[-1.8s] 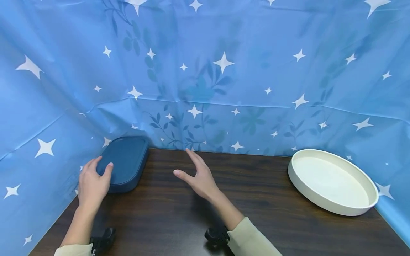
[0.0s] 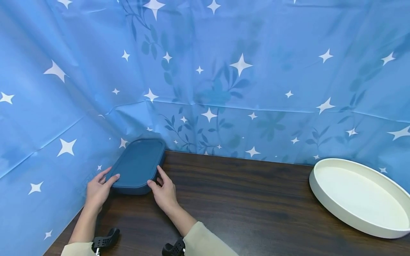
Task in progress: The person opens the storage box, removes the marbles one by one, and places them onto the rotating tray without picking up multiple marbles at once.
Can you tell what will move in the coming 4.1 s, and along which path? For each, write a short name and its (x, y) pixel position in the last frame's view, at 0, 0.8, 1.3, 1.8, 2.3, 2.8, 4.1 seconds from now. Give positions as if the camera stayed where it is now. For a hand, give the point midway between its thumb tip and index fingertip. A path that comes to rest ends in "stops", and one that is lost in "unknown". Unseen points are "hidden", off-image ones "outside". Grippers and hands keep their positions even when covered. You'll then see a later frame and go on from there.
blue storage box: (138, 171) (150, 173) (161, 174) (172, 176) (182, 176) (198, 177) (240, 180)
blue box lid: (137, 164) (149, 166) (161, 166) (171, 168) (182, 168) (198, 170) (239, 173)
left hand: (116, 171) (127, 171) (138, 172) (150, 173) (161, 176) (178, 177) (221, 179)
right hand: (155, 172) (167, 174) (179, 176) (191, 178) (203, 179) (220, 180) (265, 186)

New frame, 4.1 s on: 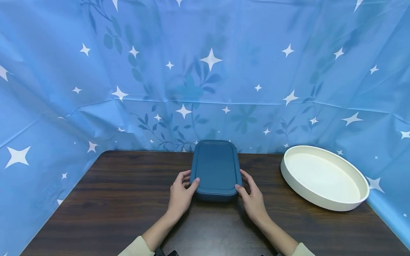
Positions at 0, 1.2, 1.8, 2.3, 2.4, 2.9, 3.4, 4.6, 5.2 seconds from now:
blue box lid: (216, 167) (217, 167) (217, 167) (217, 163) (217, 161) (207, 152) (190, 150) (178, 165) (175, 167)
left hand: (198, 175) (216, 188) (215, 188) (213, 184) (212, 182) (199, 175) (182, 174) (169, 170) (165, 167)

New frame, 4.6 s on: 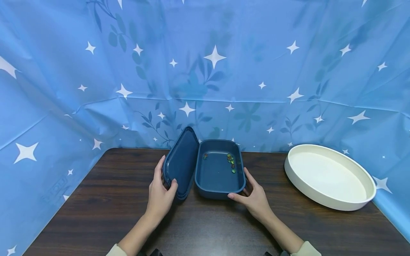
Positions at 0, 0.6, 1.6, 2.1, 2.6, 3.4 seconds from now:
blue box lid: (181, 163) (178, 164) (175, 172) (176, 173) (176, 173) (172, 172)
left hand: (173, 168) (168, 164) (160, 181) (162, 182) (166, 176) (201, 166)
right hand: (241, 180) (240, 180) (240, 180) (240, 180) (240, 180) (249, 180)

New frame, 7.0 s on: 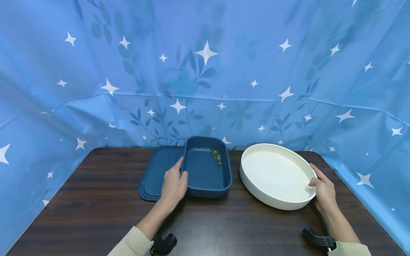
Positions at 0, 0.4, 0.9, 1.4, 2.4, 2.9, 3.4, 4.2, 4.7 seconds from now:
left hand: (186, 163) (185, 163) (185, 158) (211, 152) (224, 156) (224, 160) (222, 165) (221, 166) (222, 162)

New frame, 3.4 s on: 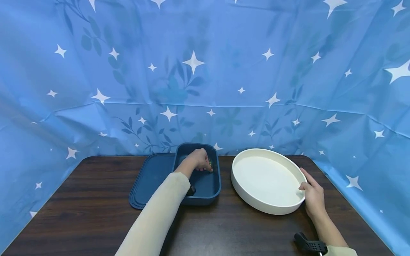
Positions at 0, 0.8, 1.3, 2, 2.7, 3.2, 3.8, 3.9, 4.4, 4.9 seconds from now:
green glass marble: hidden (211, 164) hidden hidden hidden hidden (291, 202) stops
left hand: (213, 171) (213, 171) (213, 167) (228, 155) (256, 167) (260, 177) (257, 164) (251, 161) (224, 161) (217, 168)

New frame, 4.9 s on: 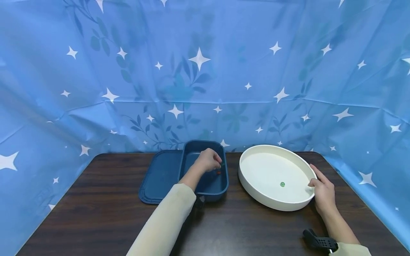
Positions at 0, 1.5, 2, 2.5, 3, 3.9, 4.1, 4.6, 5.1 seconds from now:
left hand: (224, 165) (223, 167) (225, 159) (243, 158) (262, 165) (271, 177) (270, 178) (269, 167) (245, 153)

